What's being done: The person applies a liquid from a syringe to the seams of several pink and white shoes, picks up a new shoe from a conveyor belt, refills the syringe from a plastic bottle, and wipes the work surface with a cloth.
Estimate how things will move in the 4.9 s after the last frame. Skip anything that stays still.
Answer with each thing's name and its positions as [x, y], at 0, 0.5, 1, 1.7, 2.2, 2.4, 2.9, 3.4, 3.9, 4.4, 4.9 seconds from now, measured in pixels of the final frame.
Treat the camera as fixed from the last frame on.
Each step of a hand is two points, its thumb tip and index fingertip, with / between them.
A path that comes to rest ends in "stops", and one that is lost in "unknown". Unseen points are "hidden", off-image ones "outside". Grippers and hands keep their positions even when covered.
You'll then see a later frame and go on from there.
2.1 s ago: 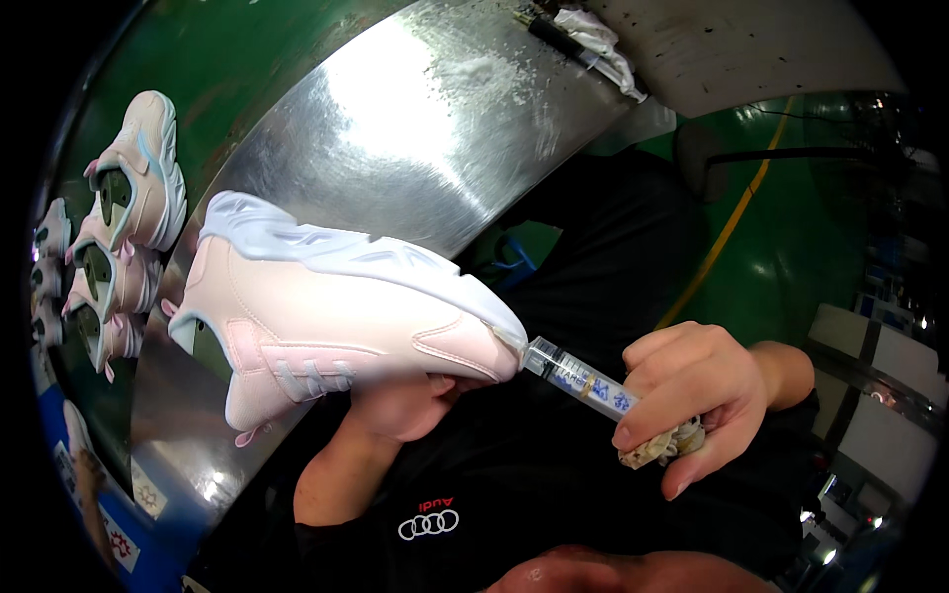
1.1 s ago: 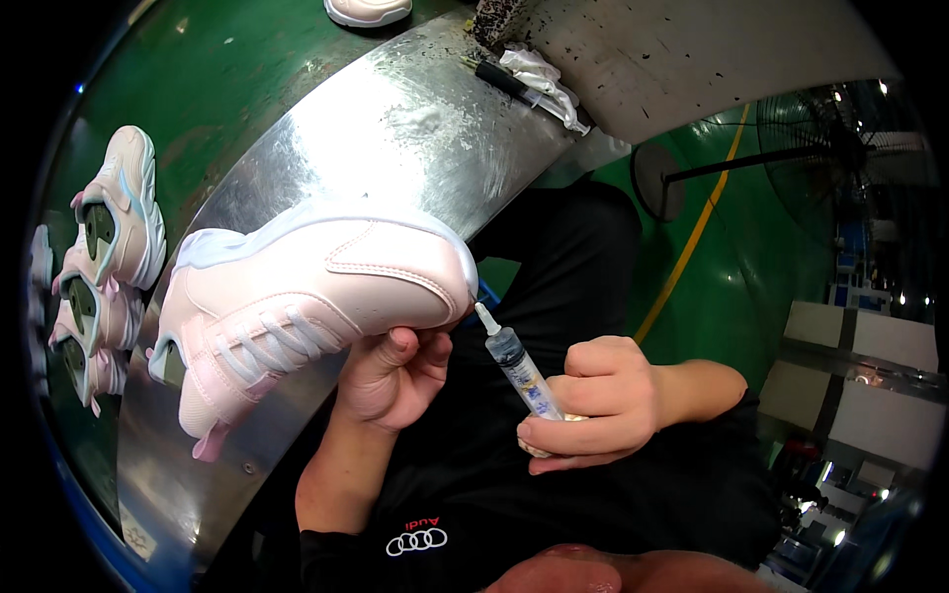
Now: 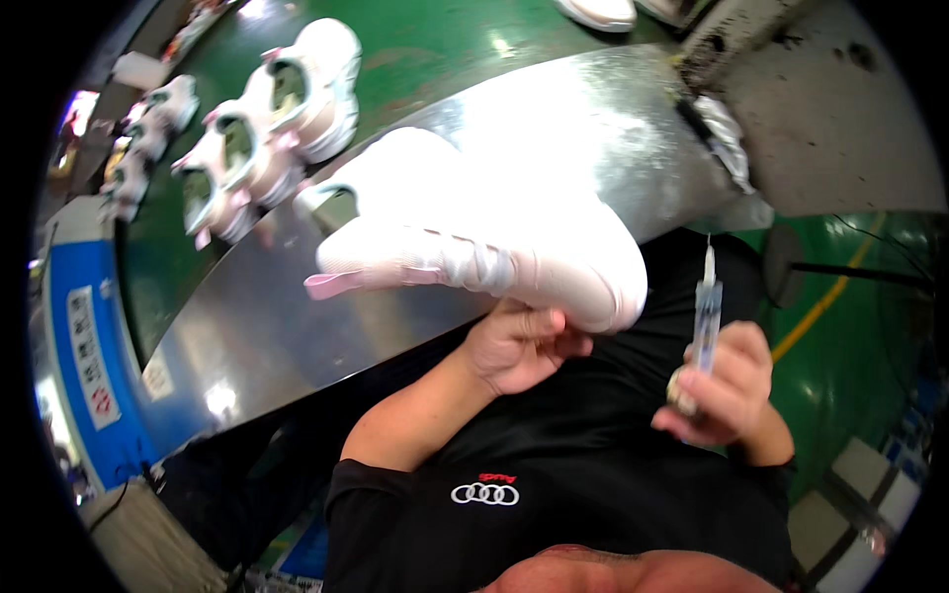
clear syringe with wrapped plunger: [706, 323] [625, 138] [613, 146] [617, 145] [639, 169] [636, 195] [647, 131] [591, 177] [548, 180] [568, 170] [596, 193]
pink and white sneaker: [474, 240] [442, 152] outside stops
pink and white sneaker: [311, 92] [311, 92] [311, 92] [409, 192] [378, 198] [385, 191] [437, 216] [487, 238] [481, 247] [476, 235] [462, 222]
left hand: [537, 316]/[577, 286] [424, 281]/[428, 216] [279, 147]/[326, 142] [371, 290]/[391, 312] [299, 141]/[312, 141] [323, 111]/[349, 115] [367, 168]/[393, 117] [461, 243]/[428, 134] [466, 263]/[432, 142] [447, 237]/[415, 132] [392, 224]/[397, 125]
right hand: [653, 408]/[680, 379] [611, 219]/[618, 153] [598, 220]/[607, 162] [596, 214]/[605, 163] [622, 236]/[628, 187] [617, 257]/[626, 208] [731, 258]/[649, 139] [844, 288]/[671, 189] [815, 287]/[612, 190] [786, 277]/[626, 189] [742, 293]/[639, 223]

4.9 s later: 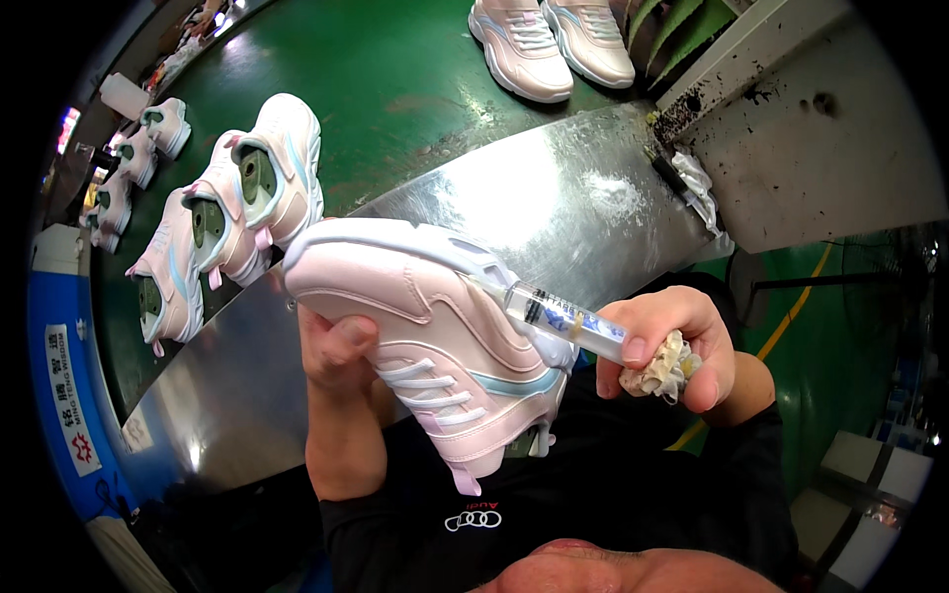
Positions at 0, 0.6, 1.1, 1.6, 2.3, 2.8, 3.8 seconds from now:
clear syringe with wrapped plunger: [572, 323] [574, 347] [572, 365] [585, 383] [582, 386] [547, 369] [525, 365]
pink and white sneaker: [433, 338] [420, 329] [405, 331] [394, 337] [386, 341] [351, 350] [382, 366]
left hand: [364, 353]/[359, 231] [296, 302]/[334, 229] [280, 285]/[309, 243] [266, 257]/[296, 231] [285, 257]/[314, 239] [258, 387]/[262, 351] [363, 492]/[378, 442]
right hand: [713, 415]/[616, 352] [676, 431]/[611, 381] [650, 449]/[604, 400] [660, 460]/[617, 414] [633, 458]/[607, 418] [584, 447]/[569, 408] [555, 451]/[541, 406]

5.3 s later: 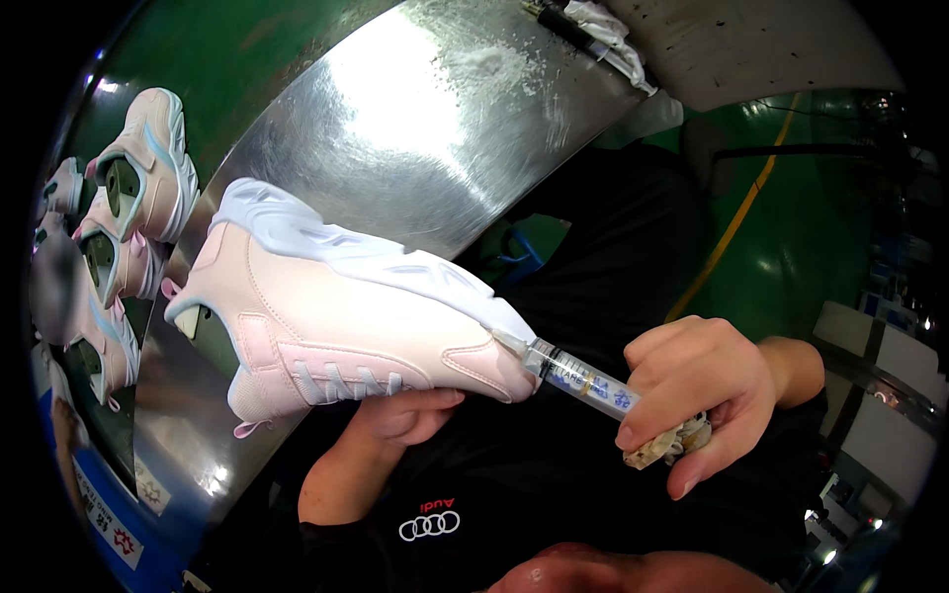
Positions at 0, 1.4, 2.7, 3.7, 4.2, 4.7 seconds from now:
clear syringe with wrapped plunger: [584, 381] [579, 350] [515, 58] [519, 60] [525, 109] [520, 87]
pink and white sneaker: [344, 311] [357, 248] outside stops
pink and white sneaker: [145, 166] [145, 166] [145, 166] [145, 166] [274, 212] [262, 237]
left hand: [445, 378]/[467, 325] [449, 288]/[478, 229] [268, 116]/[290, 112] [327, 302]/[363, 316] [174, 176]/[194, 173] [132, 246]/[165, 143]
right hand: [664, 491]/[622, 446] [579, 414]/[584, 402] [510, 140]/[508, 86] [514, 141]/[512, 89] [536, 184]/[522, 125] [589, 191]/[544, 108]

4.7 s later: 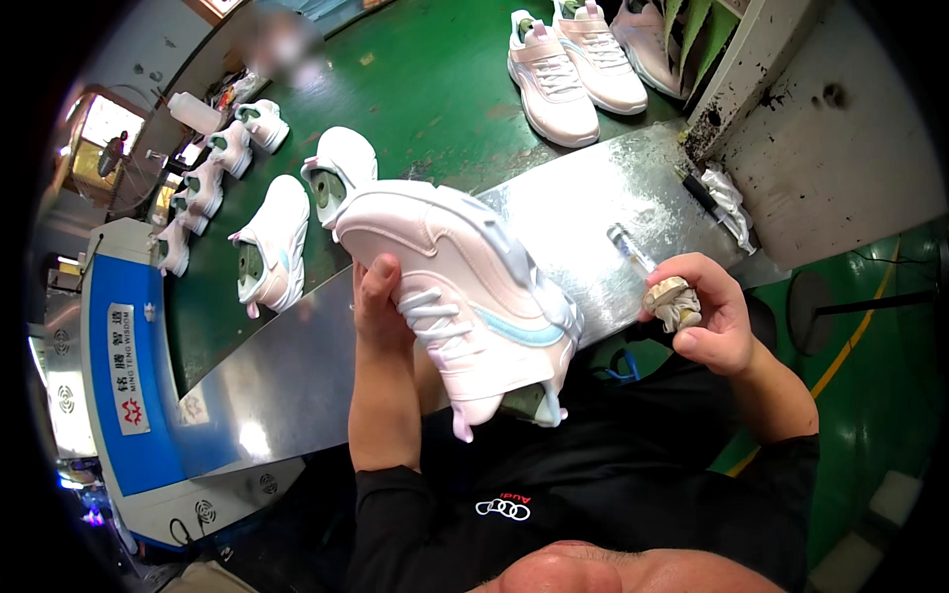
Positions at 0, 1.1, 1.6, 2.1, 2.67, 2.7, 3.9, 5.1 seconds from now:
clear syringe with wrapped plunger: [638, 258] [509, 342] [542, 318] [557, 309] [571, 332] [572, 333] [601, 375] [553, 363]
pink and white sneaker: [460, 296] [397, 364] [415, 344] [445, 322] [448, 317] [449, 316] [436, 336] [412, 344]
left hand: [371, 255]/[401, 198] [455, 383]/[427, 272] [439, 352]/[414, 250] [403, 301]/[410, 236] [377, 278]/[391, 240] [374, 277]/[389, 240] [310, 261]/[338, 238] [322, 394]/[329, 363]
right hand: [663, 336]/[649, 275] [746, 419]/[561, 354] [716, 419]/[591, 341] [682, 400]/[596, 337] [661, 408]/[604, 361] [659, 409]/[604, 363] [659, 449]/[626, 403] [571, 440]/[562, 399]

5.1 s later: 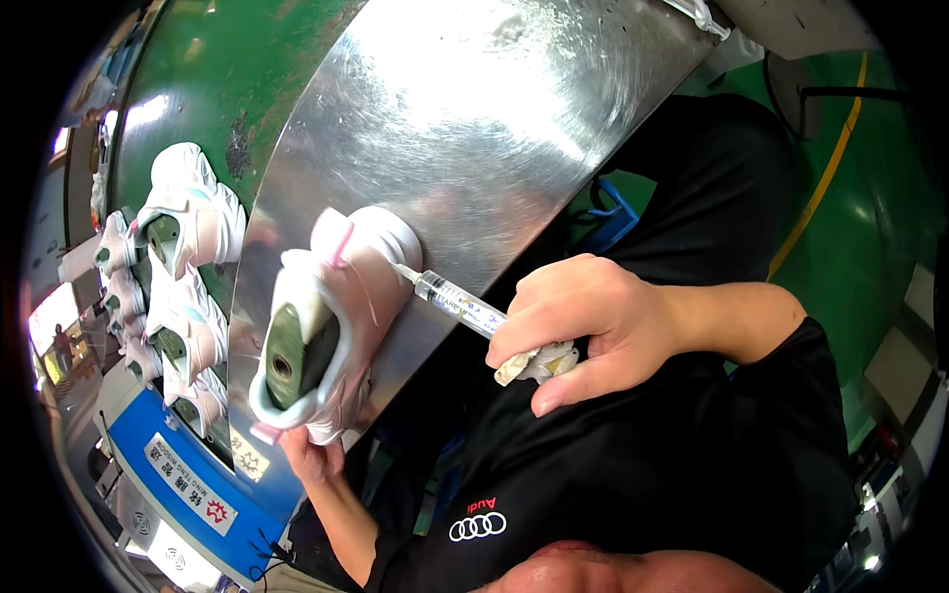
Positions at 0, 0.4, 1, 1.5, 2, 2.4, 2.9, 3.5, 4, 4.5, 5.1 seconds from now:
clear syringe with wrapped plunger: [466, 307] [451, 310] [433, 321] [435, 340] [436, 384] [502, 438] [597, 466] [636, 449] [609, 420] [608, 395] [623, 167]
pink and white sneaker: [335, 323] [338, 334] [344, 343] [344, 345] [342, 355] [343, 372] [365, 382] [360, 378] [357, 348] [343, 344] [294, 391]
left hand: [294, 425]/[287, 383] [337, 448]/[341, 397] [393, 465]/[394, 396] [399, 464]/[398, 397] [421, 459]/[428, 391] [438, 455]/[457, 380] [469, 408]/[494, 335] [480, 368]/[495, 303] [443, 352]/[484, 274] [431, 352]/[497, 269] [405, 467]/[405, 356]
right hand: [538, 406]/[499, 359] [517, 412]/[480, 362] [502, 427]/[465, 373] [506, 443]/[468, 395] [509, 485]/[466, 438] [568, 543]/[527, 501] [637, 587]/[609, 543] [644, 557]/[633, 528] [610, 477]/[609, 474] [607, 441]/[602, 446] [635, 311]/[622, 232]

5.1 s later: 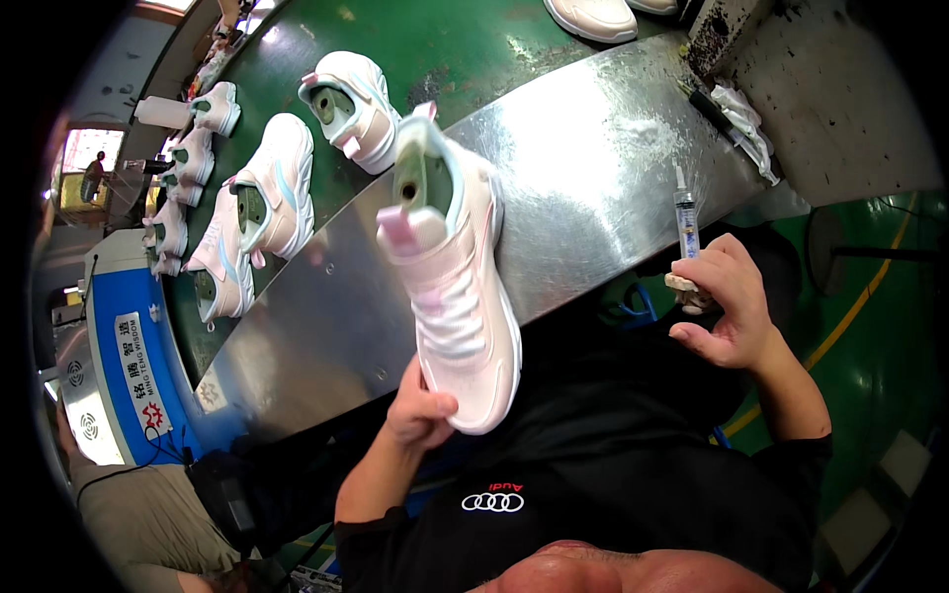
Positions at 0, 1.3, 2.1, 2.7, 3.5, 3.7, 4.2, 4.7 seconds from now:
clear syringe with wrapped plunger: [688, 234] [673, 193] [661, 185] [627, 203] [599, 205] [597, 213] [559, 215] [554, 207]
pink and white sneaker: [449, 274] outside stops
pink and white sneaker: [353, 110] [356, 149] [393, 224] [399, 252] [507, 256] [498, 258] [469, 265] [468, 263]
left hand: [454, 406]/[474, 329] [291, 189]/[308, 206] [306, 181]/[326, 174] [360, 201]/[395, 176] [489, 265]/[462, 165] [481, 267]/[448, 165] [460, 281]/[421, 166] [456, 280]/[414, 169]
right hand: [670, 329]/[679, 269] [693, 234]/[694, 224] [660, 214]/[646, 215] [634, 295]/[616, 232] [844, 315]/[678, 212] [832, 324]/[669, 232] [804, 311]/[630, 229] [801, 288]/[630, 223]

